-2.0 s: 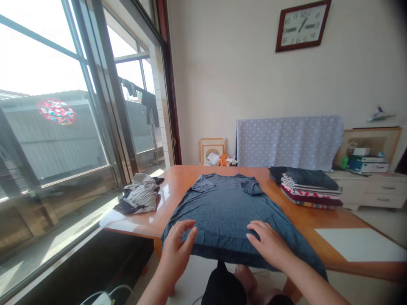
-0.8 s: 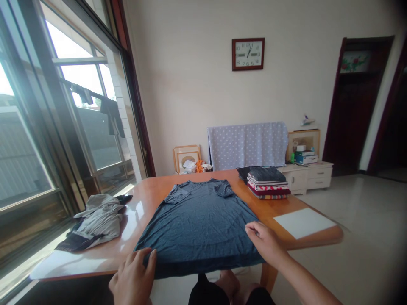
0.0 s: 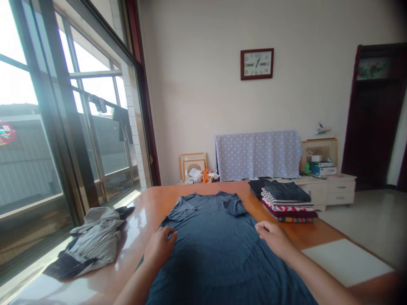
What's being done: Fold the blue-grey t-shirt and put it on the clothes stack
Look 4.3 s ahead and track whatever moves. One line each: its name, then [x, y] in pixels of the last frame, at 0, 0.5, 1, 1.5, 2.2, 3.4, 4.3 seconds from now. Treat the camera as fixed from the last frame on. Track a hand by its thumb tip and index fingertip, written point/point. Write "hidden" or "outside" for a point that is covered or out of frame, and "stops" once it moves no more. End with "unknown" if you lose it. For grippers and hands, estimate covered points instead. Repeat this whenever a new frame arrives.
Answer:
blue-grey t-shirt: [215, 244] [215, 244] [214, 231] [215, 237] [217, 250] [214, 264] [212, 268]
left hand: [176, 232]/[175, 235] [185, 205]/[184, 206] [189, 194]/[188, 191] [192, 198]/[192, 197] [186, 213]/[187, 212] outside [170, 266]/[168, 262]
right hand: [257, 227]/[257, 233] [239, 200]/[239, 202] [229, 191]/[228, 190] [229, 195]/[228, 194] [238, 208]/[235, 207] outside [264, 241]/[261, 234]

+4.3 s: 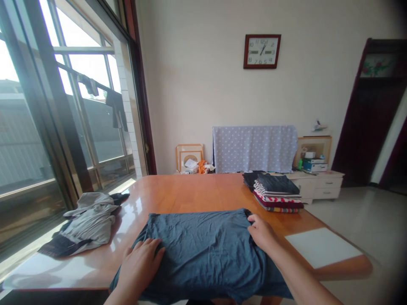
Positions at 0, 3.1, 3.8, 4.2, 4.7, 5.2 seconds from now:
blue-grey t-shirt: [202, 250] [200, 225] stops
left hand: [162, 247]/[161, 244] [152, 226]/[146, 237] [172, 243]/[175, 239] [169, 241]/[173, 239] [170, 246]/[172, 250] [155, 227]/[149, 235]

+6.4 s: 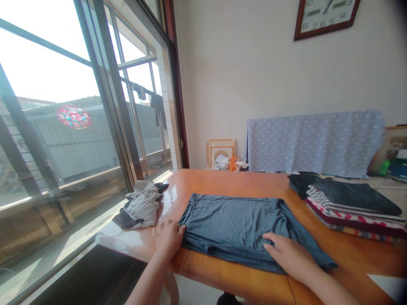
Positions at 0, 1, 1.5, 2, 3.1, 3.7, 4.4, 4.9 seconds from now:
blue-grey t-shirt: [237, 227] [235, 222] [246, 217] [254, 216] [261, 217] [260, 216] [260, 218] [244, 212]
left hand: [185, 225]/[180, 233] [257, 213]/[256, 217] [269, 202]/[270, 204] [266, 193]/[273, 193] [275, 193]/[280, 197] [275, 194]/[280, 196] [278, 192]/[278, 189] [281, 216]/[278, 220]
right hand: [268, 246]/[263, 239] [306, 226]/[299, 223] [300, 216]/[296, 216] [300, 221]/[294, 218] [299, 215]/[291, 212] [303, 225]/[296, 222] [305, 222]/[294, 214] [301, 232]/[290, 216]

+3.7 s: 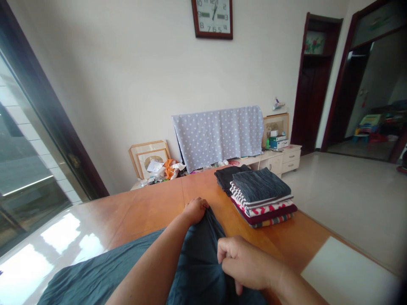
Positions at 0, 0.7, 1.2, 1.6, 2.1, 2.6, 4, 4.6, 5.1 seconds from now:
blue-grey t-shirt: [181, 269] [180, 274] [142, 299] outside outside [145, 284] [181, 262] [163, 292] outside
left hand: [203, 208]/[208, 209] [204, 206]/[205, 201] [201, 269]/[199, 277] outside [207, 292]/[212, 296] [210, 253]/[209, 239] [212, 211]/[214, 211] [174, 244]/[168, 232] [128, 275]/[123, 259]
right hand: [229, 269]/[220, 267] [230, 259]/[218, 245] [227, 291]/[214, 256] [234, 289]/[228, 273] [226, 265]/[223, 268] [224, 263]/[216, 261] [225, 269]/[218, 267] [221, 273]/[218, 272] [218, 275]/[219, 276]

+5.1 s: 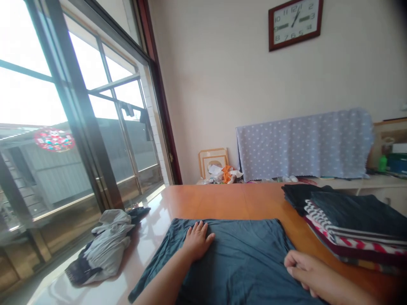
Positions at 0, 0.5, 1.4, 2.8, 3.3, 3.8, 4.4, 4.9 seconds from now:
blue-grey t-shirt: [223, 261] [225, 269] [217, 276] [215, 290] stops
left hand: [215, 234]/[208, 224] [198, 236]/[192, 226] [187, 286]/[189, 267] outside outside outside/[179, 281] [177, 302]/[178, 280] [178, 297]/[179, 274]
right hand: [289, 272]/[290, 274] [289, 273]/[289, 273] [290, 293]/[286, 292] outside outside outside outside outside

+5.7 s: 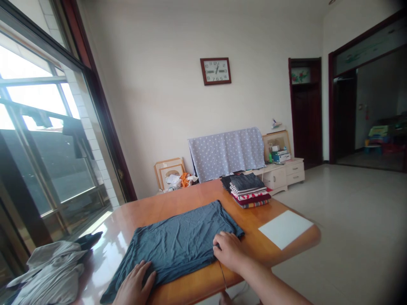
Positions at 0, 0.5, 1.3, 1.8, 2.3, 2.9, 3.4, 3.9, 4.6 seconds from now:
blue-grey t-shirt: [178, 241] [178, 241] [178, 241] [178, 241] [173, 245] [169, 238] [176, 238] [200, 234] [209, 223]
left hand: [151, 275]/[149, 264] [152, 276]/[149, 266] [152, 277]/[150, 267] [121, 271]/[110, 278] [129, 269]/[119, 280] [125, 272]/[122, 282] [129, 274]/[129, 278] [191, 219]/[190, 221] [233, 222]/[233, 219]
right hand: [217, 248]/[216, 248] [218, 248]/[216, 249] [217, 248]/[216, 250] [218, 250]/[217, 253] [184, 236]/[185, 241] [132, 242]/[134, 243] [136, 239]/[137, 240] [188, 201]/[189, 201] [217, 200]/[217, 199]

